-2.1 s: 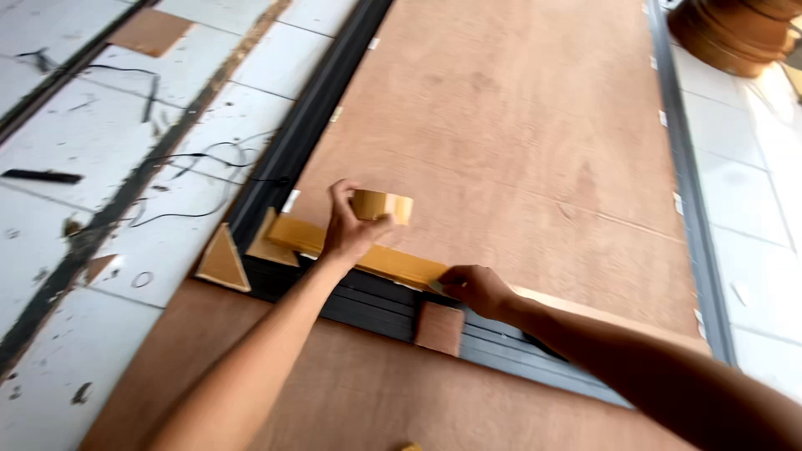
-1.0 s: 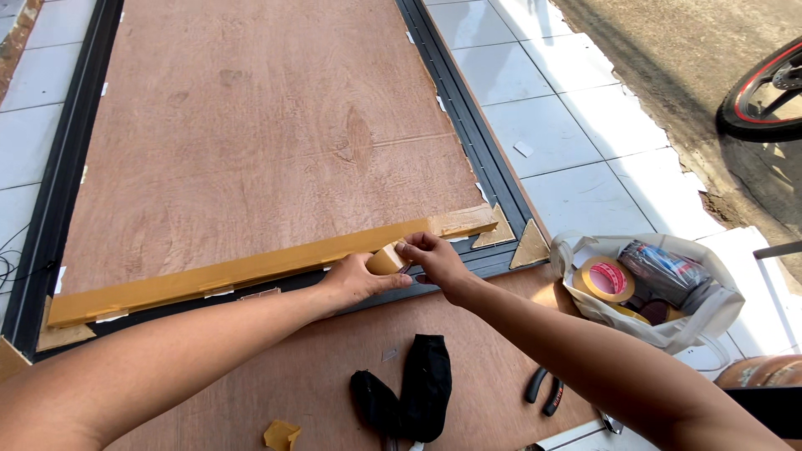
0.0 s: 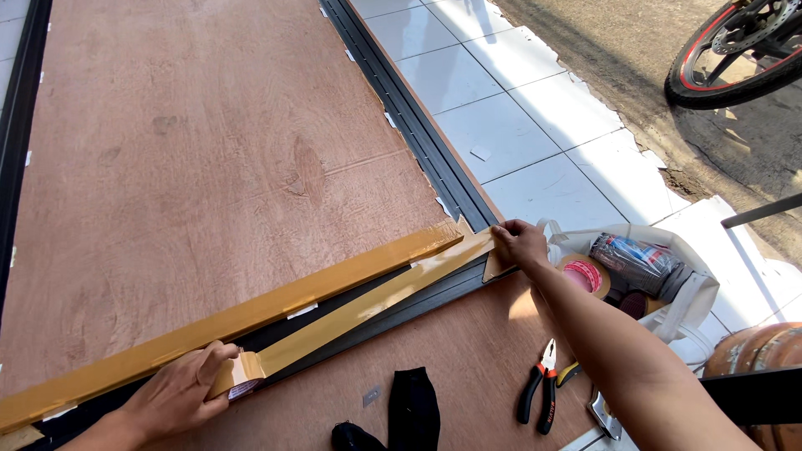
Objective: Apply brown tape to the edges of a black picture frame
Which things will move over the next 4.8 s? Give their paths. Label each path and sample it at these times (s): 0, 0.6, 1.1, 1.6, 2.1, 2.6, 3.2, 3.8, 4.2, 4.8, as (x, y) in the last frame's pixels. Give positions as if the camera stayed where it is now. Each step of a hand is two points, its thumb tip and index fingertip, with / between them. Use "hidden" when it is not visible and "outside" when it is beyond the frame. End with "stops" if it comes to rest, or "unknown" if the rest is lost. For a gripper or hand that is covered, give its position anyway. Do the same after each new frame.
brown packing tape roll: (233, 375) (260, 339) (257, 334) (257, 336) (257, 339) (249, 347) (261, 330) (273, 329) hidden hidden
black sock cloth: (407, 417) (407, 417) (407, 417) (407, 417) (407, 417) (407, 417) (407, 417) (403, 432) (402, 347) (425, 289)
left hand: (228, 393)/(234, 359) (269, 351)/(273, 322) (268, 349)/(270, 320) (267, 348)/(271, 322) (264, 353)/(270, 324) (257, 363)/(262, 331) (272, 344)/(275, 319) (279, 339)/(277, 324) (289, 332)/(286, 320) (289, 329)/(288, 317)
right hand: (492, 227)/(497, 230) (505, 224)/(505, 222) (499, 224)/(503, 231) (498, 224)/(502, 230) (498, 221)/(507, 236) (506, 229)/(501, 233) (502, 215)/(502, 220) (416, 402)/(423, 392) (387, 301)/(399, 328) (395, 300)/(382, 284)

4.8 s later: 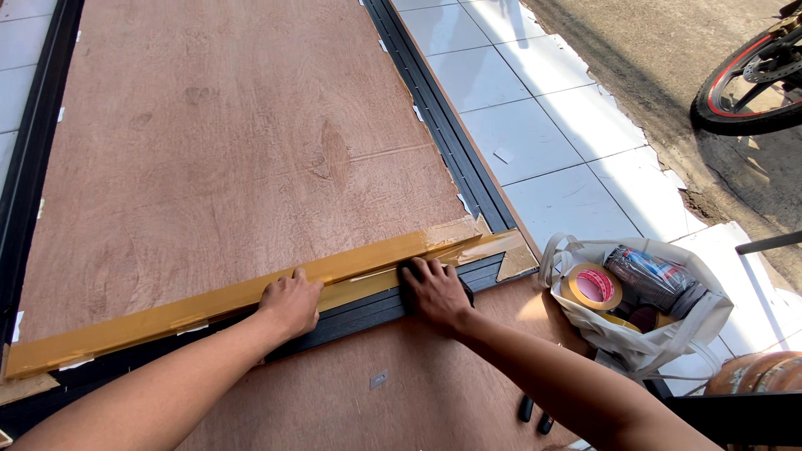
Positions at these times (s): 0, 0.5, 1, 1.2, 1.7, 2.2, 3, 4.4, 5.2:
black sock cloth: (439, 286) (485, 285) (469, 291) (485, 284) (480, 292) (484, 290) (491, 293) (439, 294) (459, 282)
left hand: (311, 308)/(310, 296) (311, 313)/(310, 298) (308, 313)/(311, 297) (308, 312)/(311, 296) (308, 313)/(312, 296) (308, 312)/(313, 295) (308, 307)/(315, 289) (304, 314)/(303, 299) (172, 355)/(194, 322)
right hand: (417, 290)/(405, 273) (475, 264)/(467, 252) (462, 274)/(447, 259) (489, 263)/(479, 247) (486, 257)/(486, 247) (494, 256)/(485, 239) (506, 251)/(505, 240) (380, 305)/(371, 284) (453, 277)/(441, 265)

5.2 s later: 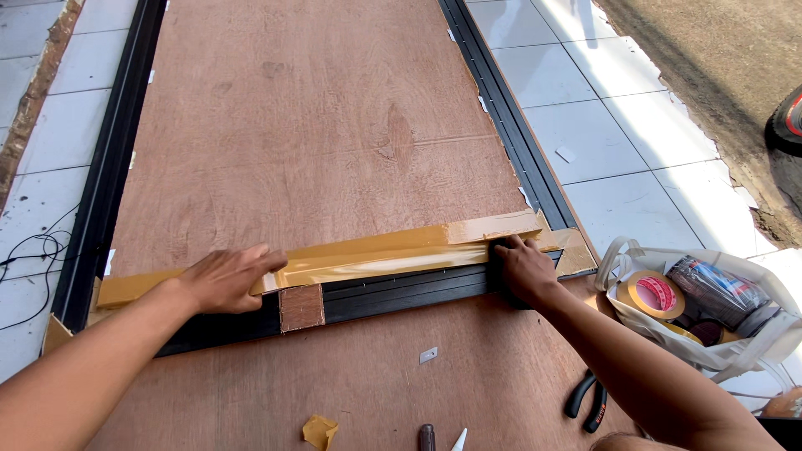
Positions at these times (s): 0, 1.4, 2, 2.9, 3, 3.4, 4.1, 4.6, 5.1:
black sock cloth: (505, 273) (484, 270) (485, 251) (562, 251) (582, 260) (557, 245) (547, 252) (580, 271) (547, 280)
left hand: (254, 297)/(273, 272) (302, 282)/(303, 284) (309, 277)/(307, 279) (346, 298)/(343, 271) (370, 300)/(371, 272) (413, 334)/(413, 277) (417, 335)/(411, 282) (419, 327)/(427, 276) (334, 295)/(339, 264)
right hand: (507, 265)/(494, 252) (492, 274)/(478, 251) (440, 272)/(429, 255) (546, 246)/(544, 235) (528, 248)/(536, 242) (547, 244)/(552, 234) (541, 232)/(540, 222) (586, 235)/(576, 219) (557, 226)/(558, 236)

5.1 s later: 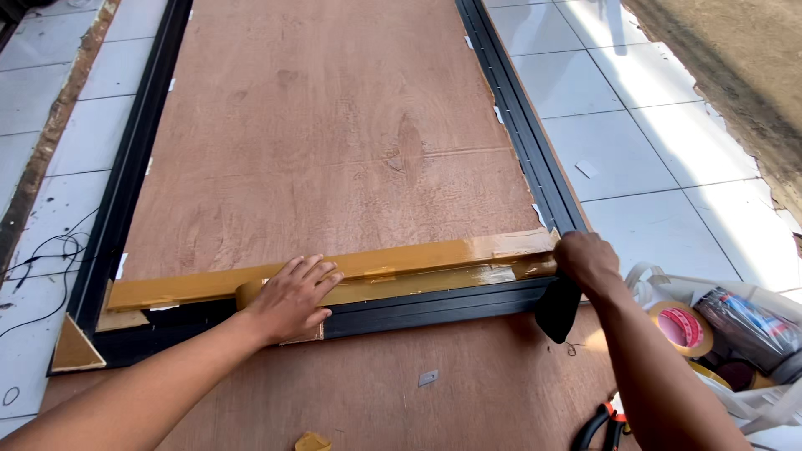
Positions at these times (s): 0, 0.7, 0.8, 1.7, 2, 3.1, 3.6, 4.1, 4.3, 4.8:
brown packing tape roll: (254, 297) (271, 292) (258, 291) (18, 330) (14, 331) outside outside (27, 312) (35, 307) (15, 315)
black sock cloth: (558, 304) (452, 317) (415, 318) (332, 322) (306, 317) (331, 313) (322, 311) (306, 304) (300, 309) (213, 324)
left hand: (328, 314)/(335, 282) (245, 313)/(270, 287) (238, 314)/(258, 286) (35, 343)/(29, 321) (29, 341)/(32, 315) (13, 326)/outside (26, 324)/outside (59, 326)/(12, 296) (64, 326)/(27, 291) (49, 319)/outside
right hand: (570, 247)/(571, 259) (408, 279)/(400, 270) (384, 289)/(379, 277) (331, 313)/(326, 297) (308, 312)/(297, 288) (336, 299)/(330, 269) (335, 305)/(323, 280) (319, 299)/(302, 274) (315, 305)/(297, 292) (204, 330)/(184, 313)

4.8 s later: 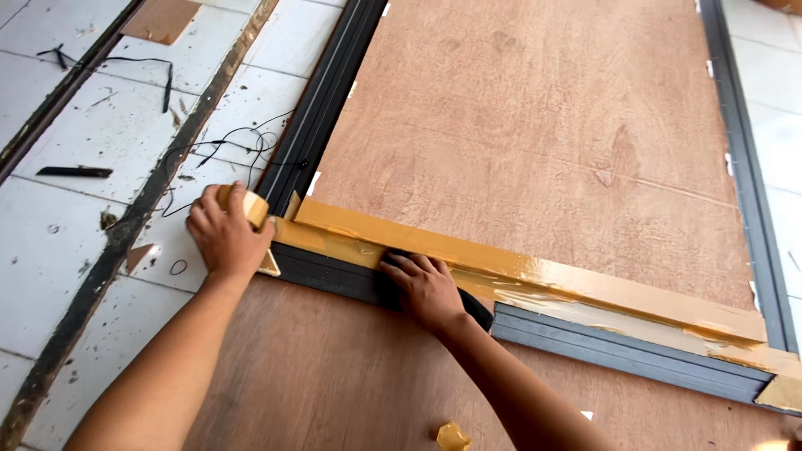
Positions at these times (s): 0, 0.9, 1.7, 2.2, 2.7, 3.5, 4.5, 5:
brown packing tape roll: (244, 207) (221, 208) (248, 216) (245, 216) (239, 209) (220, 213) stops
black sock cloth: (407, 286) (389, 280) (275, 250) (406, 316) (283, 265) (267, 262) (316, 286) (297, 279)
left hand: (264, 220)/(238, 185) (237, 208)/(189, 207) (268, 232)/(213, 200) (263, 230)/(205, 203) (235, 213)/(199, 196) (211, 206)/(181, 200) (306, 289)/(289, 249) (277, 273)/(250, 248)
right hand: (398, 288)/(382, 264) (391, 306)/(385, 260) (275, 280)/(271, 240) (422, 297)/(408, 270) (272, 268)/(263, 235) (246, 249)/(230, 229) (322, 286)/(298, 255) (294, 272)/(270, 248)

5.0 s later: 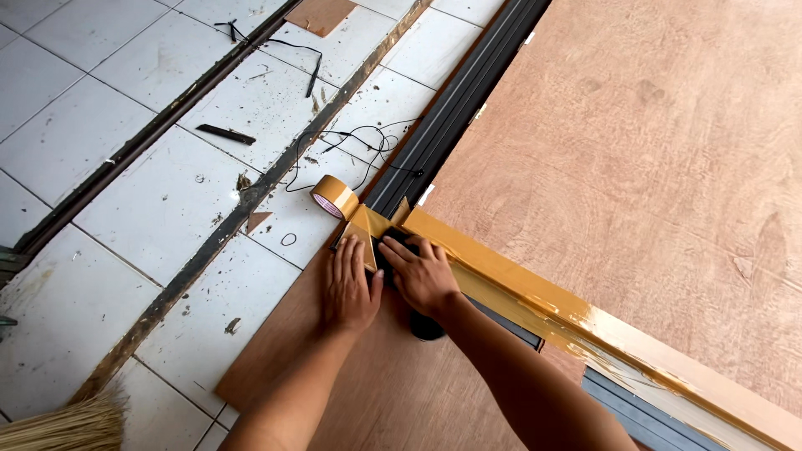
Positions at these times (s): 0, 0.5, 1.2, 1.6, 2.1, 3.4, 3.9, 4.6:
black sock cloth: (407, 286) (403, 295) (465, 321) (617, 391) outside outside outside hidden
small metal cutter blade: hidden hidden hidden hidden outside hidden (559, 388) hidden
left hand: (380, 271)/(363, 241) (383, 277)/(367, 244) (378, 266)/(370, 250) (565, 399)/(565, 354) (579, 431)/(575, 383) outside (566, 288)/(567, 268) (357, 205)/(300, 182)
right hand: (398, 275)/(381, 246) (392, 283)/(390, 247) (474, 307)/(456, 281) (628, 396)/(619, 366) outside outside (568, 396)/(562, 396) (385, 235)/(389, 232)

